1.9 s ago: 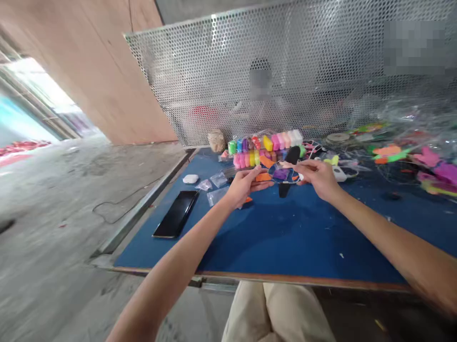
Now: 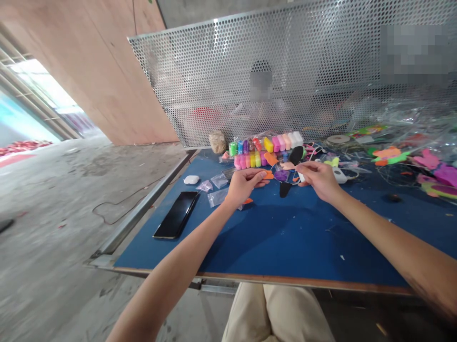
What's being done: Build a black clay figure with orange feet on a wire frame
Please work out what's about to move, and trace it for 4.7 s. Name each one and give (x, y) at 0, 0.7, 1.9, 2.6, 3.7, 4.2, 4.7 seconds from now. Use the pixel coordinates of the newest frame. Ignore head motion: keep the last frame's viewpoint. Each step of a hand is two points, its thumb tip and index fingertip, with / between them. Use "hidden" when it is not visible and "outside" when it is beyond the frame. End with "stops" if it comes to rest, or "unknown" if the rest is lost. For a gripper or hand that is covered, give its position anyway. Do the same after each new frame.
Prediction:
left hand: (268, 173)/(269, 172) (265, 173)/(266, 171) (263, 170)/(265, 172) (264, 170)/(266, 171) (269, 175)/(271, 176) (273, 177)/(276, 177) (278, 179)/(277, 179)
right hand: (297, 168)/(296, 168) (297, 168)/(296, 168) (298, 167)/(297, 167) (297, 167)/(297, 167) (311, 148)/(310, 139) (283, 183)/(280, 185) (286, 178)/(281, 177)

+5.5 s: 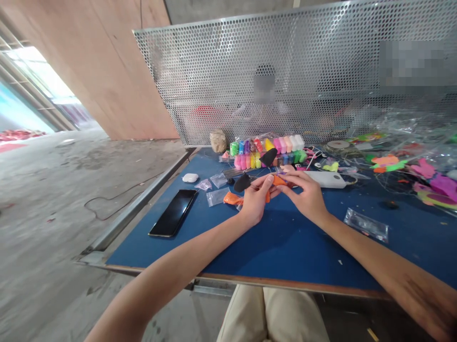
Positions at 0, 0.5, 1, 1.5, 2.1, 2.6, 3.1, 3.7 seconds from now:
right hand: (281, 186)/(279, 176) (282, 184)/(277, 178) (280, 185)/(279, 187) (281, 185)/(279, 183) (280, 187)/(280, 187) (284, 190)/(278, 186) (283, 192)/(281, 178) (283, 185)/(281, 183)

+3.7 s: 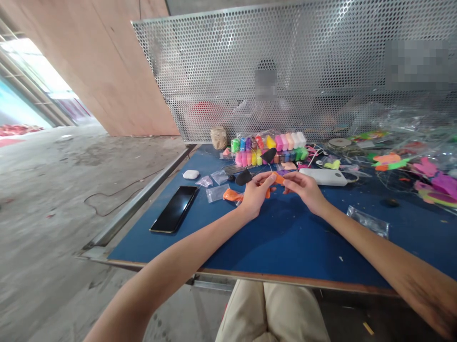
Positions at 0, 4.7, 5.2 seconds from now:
wire figure with black and orange clay: (268, 173) (285, 179) (285, 179)

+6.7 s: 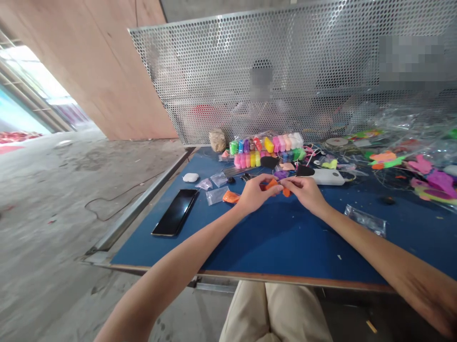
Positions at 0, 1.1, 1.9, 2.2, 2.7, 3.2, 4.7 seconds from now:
left hand: (281, 186)/(278, 182) (277, 181)/(276, 184) (276, 186)/(274, 179) (276, 184)/(273, 180) (275, 179)/(275, 185) (276, 184)/(273, 182) (275, 178)/(273, 174)

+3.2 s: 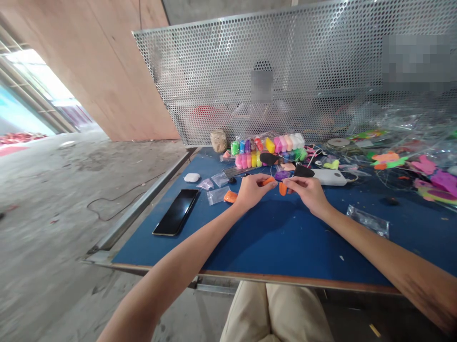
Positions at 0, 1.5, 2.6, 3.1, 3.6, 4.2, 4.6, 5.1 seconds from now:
wire figure with black and orange clay: (283, 175) (283, 175) (286, 194) (280, 190) stops
left hand: (277, 184)/(274, 182) (276, 178)/(274, 173) (276, 181)/(270, 171) (270, 182)/(268, 186) (269, 183)/(267, 187) stops
right hand: (286, 182)/(283, 182) (285, 182)/(283, 183) (296, 191)/(285, 193) (295, 189)/(290, 186) (292, 189)/(289, 185) (290, 190)/(286, 183) (291, 191)/(286, 180) (291, 185)/(289, 185)

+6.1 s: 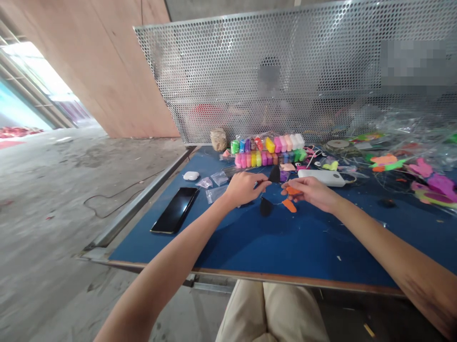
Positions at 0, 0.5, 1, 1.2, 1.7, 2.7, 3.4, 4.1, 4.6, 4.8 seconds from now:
wire figure with black and orange clay: (277, 192) (278, 192) (279, 193) (280, 195) (278, 187) (278, 185) (278, 178) stops
left hand: (270, 183)/(267, 188) (269, 182)/(266, 189) (272, 185)/(267, 192) (273, 186)/(267, 196) (269, 180)/(267, 184) (268, 176)/(266, 178) (256, 162)/(260, 169) stops
right hand: (288, 184)/(283, 188) (290, 183)/(281, 186) (294, 173)/(284, 183) (295, 173)/(285, 185) (286, 184)/(287, 180) (293, 177)/(290, 173) (297, 172)/(292, 177) (296, 178)/(294, 162) (296, 179)/(295, 176) (297, 179)/(295, 172)

